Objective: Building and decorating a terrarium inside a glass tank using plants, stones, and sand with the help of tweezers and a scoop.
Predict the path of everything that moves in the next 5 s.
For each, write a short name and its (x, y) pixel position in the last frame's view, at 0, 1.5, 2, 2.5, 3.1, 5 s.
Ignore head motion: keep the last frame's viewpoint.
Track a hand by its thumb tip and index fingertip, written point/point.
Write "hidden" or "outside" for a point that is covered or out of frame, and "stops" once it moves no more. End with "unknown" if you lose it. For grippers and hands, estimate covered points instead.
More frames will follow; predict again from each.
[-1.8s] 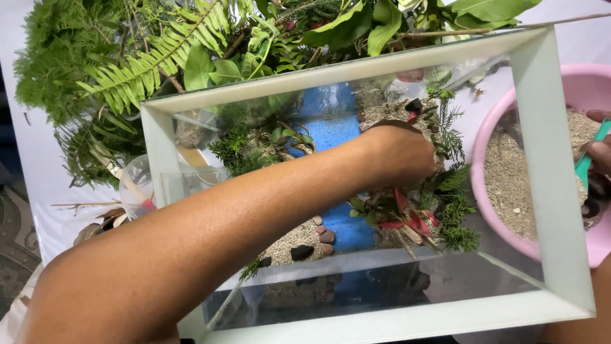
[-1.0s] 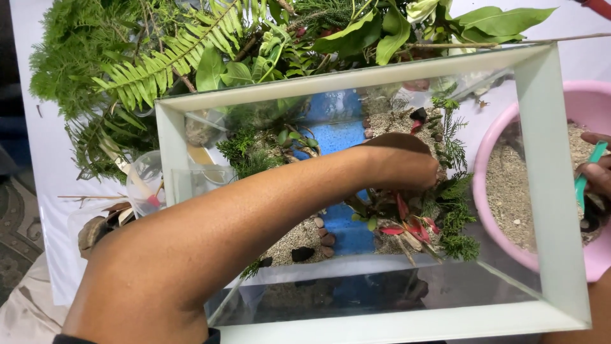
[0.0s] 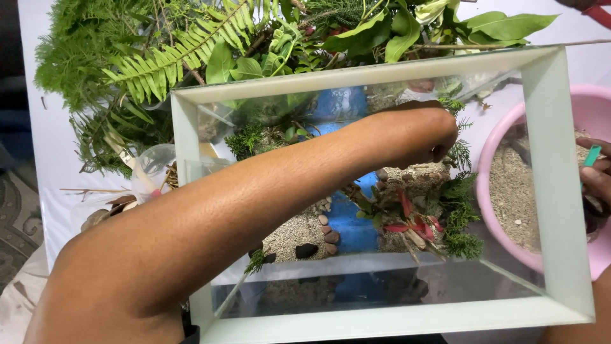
green plastic scoop: (588, 164) hidden hidden (580, 173) (581, 172) (590, 180)
left hand: (422, 155)/(422, 165) (398, 150)/(403, 156) (419, 132)/(419, 123) (410, 138)/(426, 118) (417, 141)/(404, 154) (425, 129)/(414, 145)

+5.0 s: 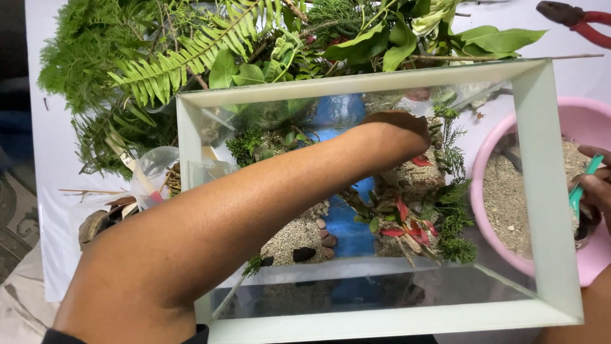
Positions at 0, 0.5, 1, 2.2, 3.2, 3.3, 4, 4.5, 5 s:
green plastic scoop: (580, 188) (588, 180) (600, 166) (485, 163) (436, 148) (434, 149) (439, 168) (445, 175) (452, 169)
left hand: (422, 137)/(411, 152) (436, 144)/(446, 148) outside/(543, 168) (502, 147)/(477, 161) (441, 165)/(421, 156) (436, 166)/(420, 157) (438, 167)/(430, 164) (441, 173)/(434, 169) (440, 174)/(436, 172)

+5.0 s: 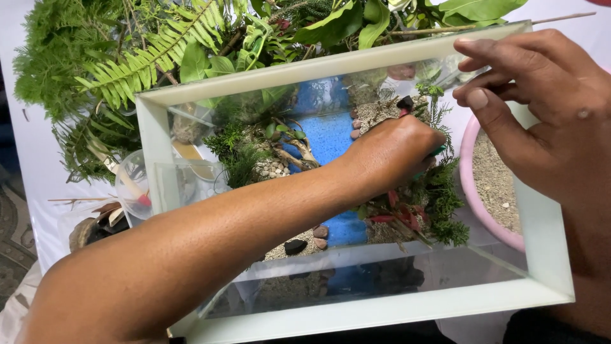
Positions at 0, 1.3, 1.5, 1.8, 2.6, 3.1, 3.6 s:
right hand: (474, 85)/(465, 39) (470, 87)/(459, 45) (469, 89)/(459, 44) (467, 89)/(459, 44) (467, 89)/(454, 48) (463, 91)/(450, 51) (464, 90)/(449, 54)

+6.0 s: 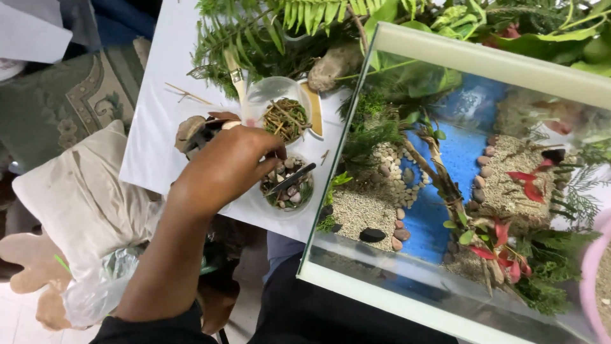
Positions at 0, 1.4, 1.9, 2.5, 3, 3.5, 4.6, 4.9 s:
small thin twig: hidden hidden (257, 133) hidden hidden outside (562, 214) hidden
left hand: (275, 167)/(283, 159) (278, 195)/(270, 193) (260, 138)/(253, 132) (584, 173)/(581, 171) outside (610, 178)/outside (525, 179)/(519, 191) (595, 218)/(609, 200)

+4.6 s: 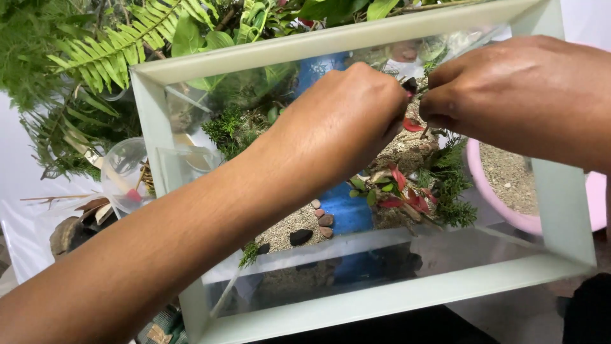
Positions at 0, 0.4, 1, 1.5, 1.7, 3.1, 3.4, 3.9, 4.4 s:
left hand: (375, 116)/(378, 129) (448, 119)/(450, 99) (433, 121)/(446, 125) (436, 121)/(442, 138) (436, 114)/(439, 126) (394, 150)/(374, 120) (413, 140)/(422, 150) (406, 148)/(414, 148) (408, 143)/(415, 148)
right hand: (456, 112)/(452, 124) (466, 117)/(447, 106) (459, 104)/(442, 88) (435, 44)/(423, 30) (435, 39)/(423, 27) (415, 46)/(403, 27) (412, 47)/(399, 29) (409, 48)/(401, 30) (406, 50)/(397, 34)

